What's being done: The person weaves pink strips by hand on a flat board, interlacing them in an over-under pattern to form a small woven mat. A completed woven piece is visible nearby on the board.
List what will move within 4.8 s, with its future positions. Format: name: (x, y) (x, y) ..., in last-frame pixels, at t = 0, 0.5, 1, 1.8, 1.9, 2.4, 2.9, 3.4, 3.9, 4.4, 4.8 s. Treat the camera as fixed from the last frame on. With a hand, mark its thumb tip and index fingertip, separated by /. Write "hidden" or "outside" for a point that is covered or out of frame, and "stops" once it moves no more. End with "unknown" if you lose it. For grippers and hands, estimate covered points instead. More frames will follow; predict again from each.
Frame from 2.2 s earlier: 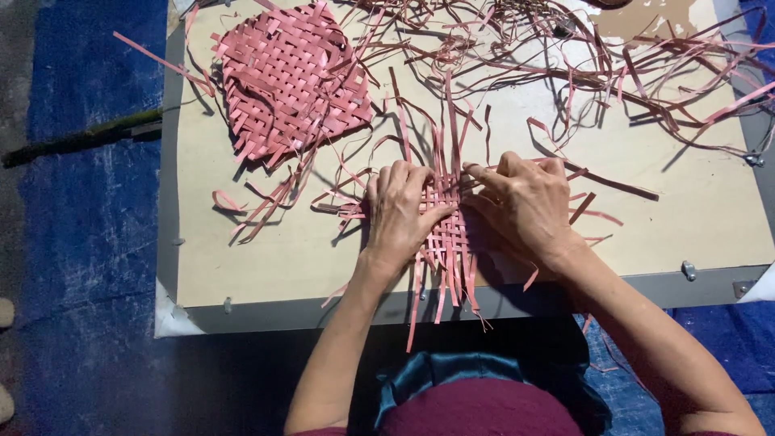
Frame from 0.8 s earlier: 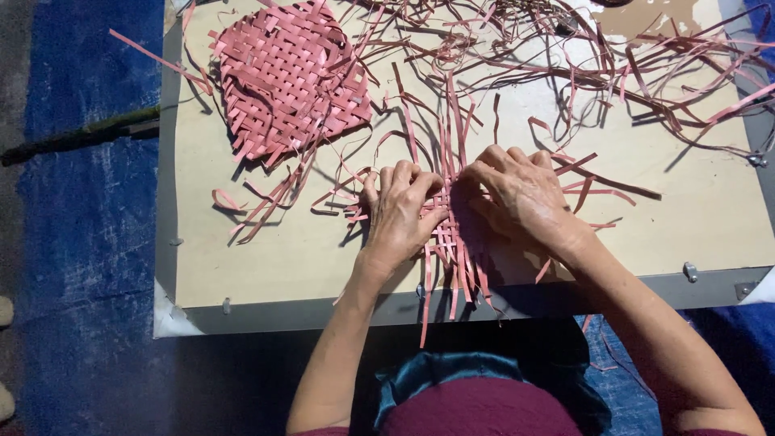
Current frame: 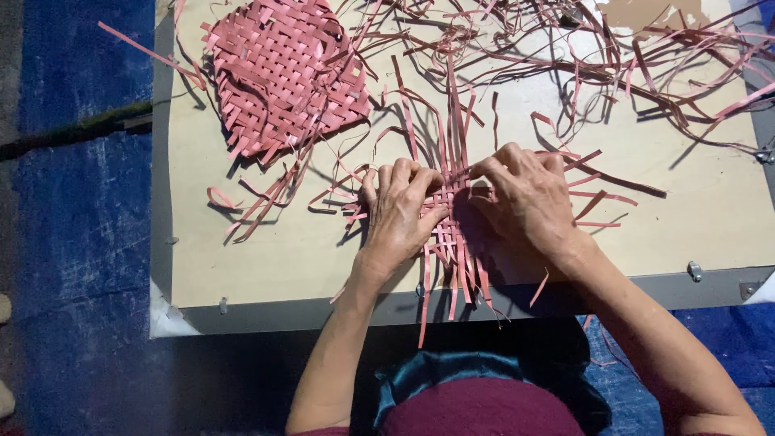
left hand: (445, 211)/(439, 186) (446, 213)/(440, 186) (444, 212)/(440, 186) (440, 212)/(447, 175) (439, 212)/(446, 177) (444, 216)/(448, 179) (444, 215)/(448, 179) (372, 171)/(378, 132) (431, 216)/(433, 179) (430, 242)/(421, 183) (439, 240)/(433, 183)
right hand: (478, 202)/(476, 175) (476, 202)/(479, 176) (482, 198)/(480, 179) (481, 199)/(470, 172) (481, 197)/(471, 173) (502, 179)/(494, 158) (489, 202)/(478, 178) (488, 200)/(477, 175) (486, 192)/(472, 174) (485, 192)/(472, 179) (483, 199)/(469, 178)

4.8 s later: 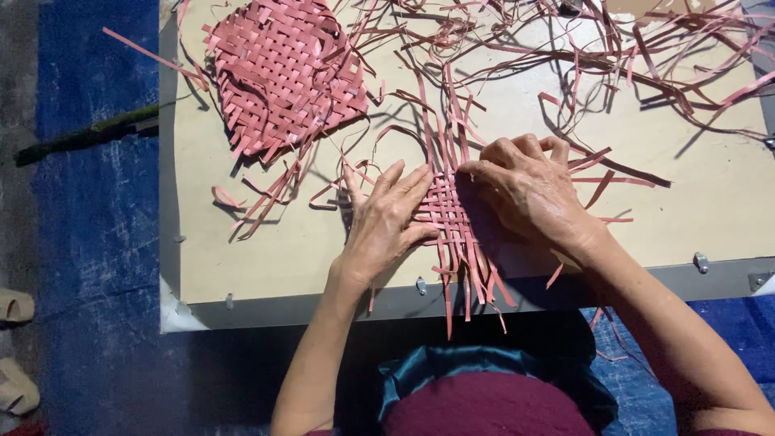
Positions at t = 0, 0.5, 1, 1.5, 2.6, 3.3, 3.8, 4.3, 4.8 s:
small unfinished pink woven mat with long loose ends: (451, 208) (454, 207) (469, 203) (466, 193) (465, 169) (458, 194) (460, 195) stops
left hand: (439, 234)/(432, 176) (439, 231)/(442, 190) (441, 170)/(479, 165) (435, 128)/(458, 140) (431, 173)/(425, 146) (433, 191)/(440, 149) (452, 193)/(449, 157) stops
right hand: (483, 191)/(468, 171) (486, 184)/(474, 169) (611, 258)/(583, 227) (647, 281)/(609, 258) (607, 220)/(597, 197) (503, 180)/(485, 164) (503, 184)/(482, 162) (494, 185)/(471, 162) (511, 184)/(492, 162)

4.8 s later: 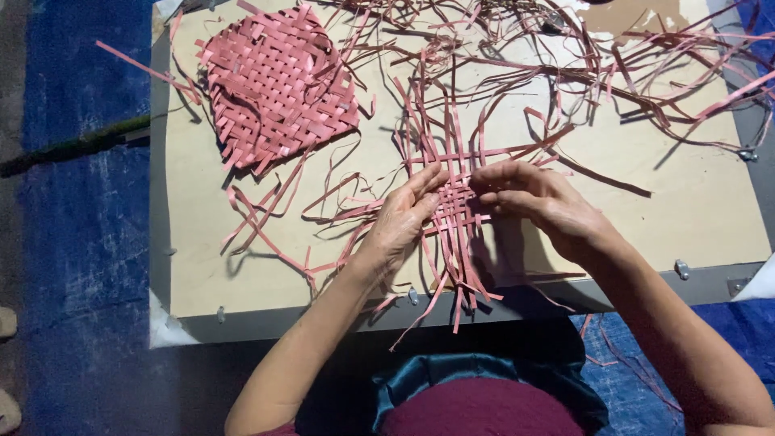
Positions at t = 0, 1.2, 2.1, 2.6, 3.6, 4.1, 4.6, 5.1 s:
left hand: (437, 200)/(438, 164) (487, 165)/(468, 172) (469, 182)/(481, 172) (469, 181)/(487, 156) (472, 192)/(487, 166) (470, 195)/(486, 173) (450, 191)/(475, 154) (444, 234)/(445, 203)
right hand: (492, 194)/(475, 172) (512, 206)/(494, 189) (507, 211)/(489, 192) (527, 206)/(513, 190) (504, 251)/(511, 235) (495, 199)/(476, 176) (503, 200)/(493, 198) (495, 210)/(489, 203)

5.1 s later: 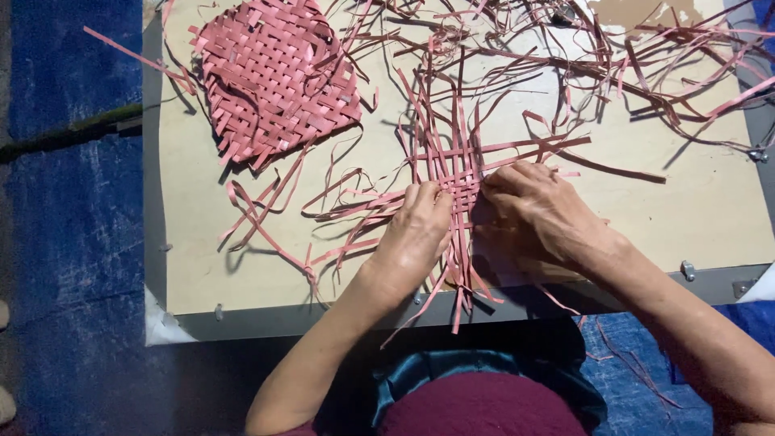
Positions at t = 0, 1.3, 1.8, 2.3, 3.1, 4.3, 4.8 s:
small unfinished pink woven mat with long loose ends: (453, 194) (449, 188) (447, 189) (446, 187) (439, 191) stops
left hand: (446, 234)/(447, 202) (438, 218)/(445, 149) (435, 215)/(450, 164) (429, 206)/(448, 172) (410, 220)/(424, 167) (399, 197)/(416, 180) (406, 179)/(410, 166)
right hand: (499, 210)/(493, 203) (491, 190)/(477, 172) (497, 201)/(464, 148) (484, 207)/(469, 158) (485, 208)/(474, 167) (475, 205)/(467, 164) (477, 207)/(470, 163)

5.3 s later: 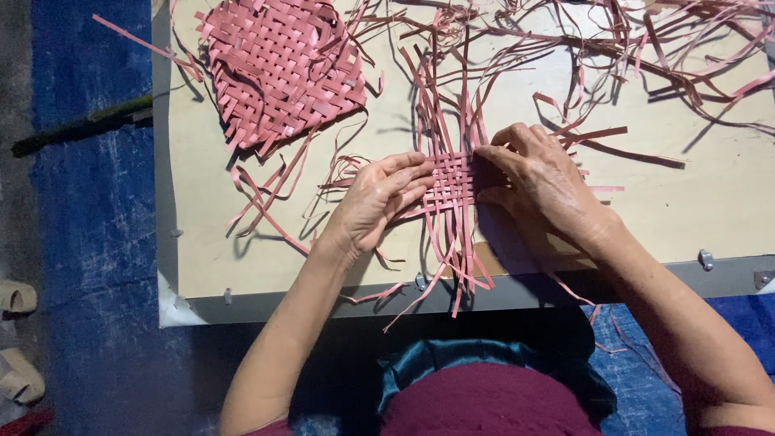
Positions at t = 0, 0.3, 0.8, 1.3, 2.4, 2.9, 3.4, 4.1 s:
left hand: (413, 172)/(425, 156) (413, 178)/(413, 152) (411, 173)/(402, 145) (412, 166)/(400, 142) (440, 214)/(459, 203) (442, 223)/(466, 203) (452, 236)/(471, 209) (447, 197)/(441, 153)

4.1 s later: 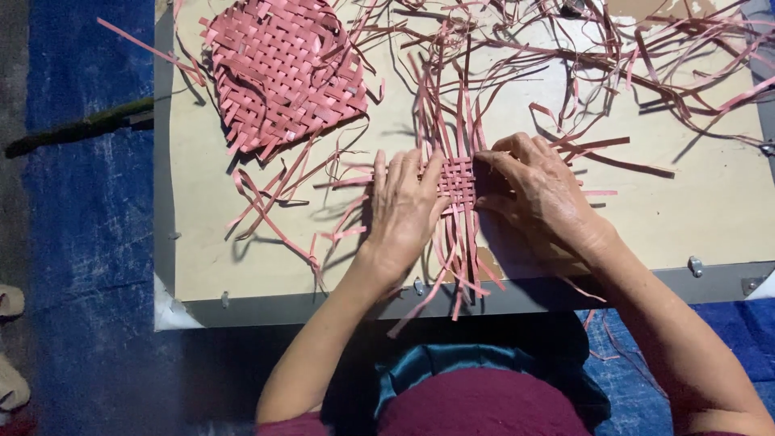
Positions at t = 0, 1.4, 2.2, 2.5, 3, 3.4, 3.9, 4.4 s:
small unfinished pink woven mat with long loose ends: (451, 185) (469, 200) (472, 210) (474, 210) (477, 213) (476, 213) (477, 213) (482, 212)
left hand: (444, 199)/(439, 156) (456, 206)/(455, 162) (447, 205)/(461, 174) (467, 184)/(482, 170) (493, 171)/(486, 168) (487, 192)/(501, 176) (482, 199)/(499, 181) (485, 200)/(494, 188)
right hand: (486, 201)/(478, 152) (503, 219)/(502, 167) (518, 231)/(509, 194) (521, 233)/(507, 195) (506, 232)/(505, 198) (505, 230)/(502, 197) (527, 212)/(502, 207) (545, 230)/(526, 218)

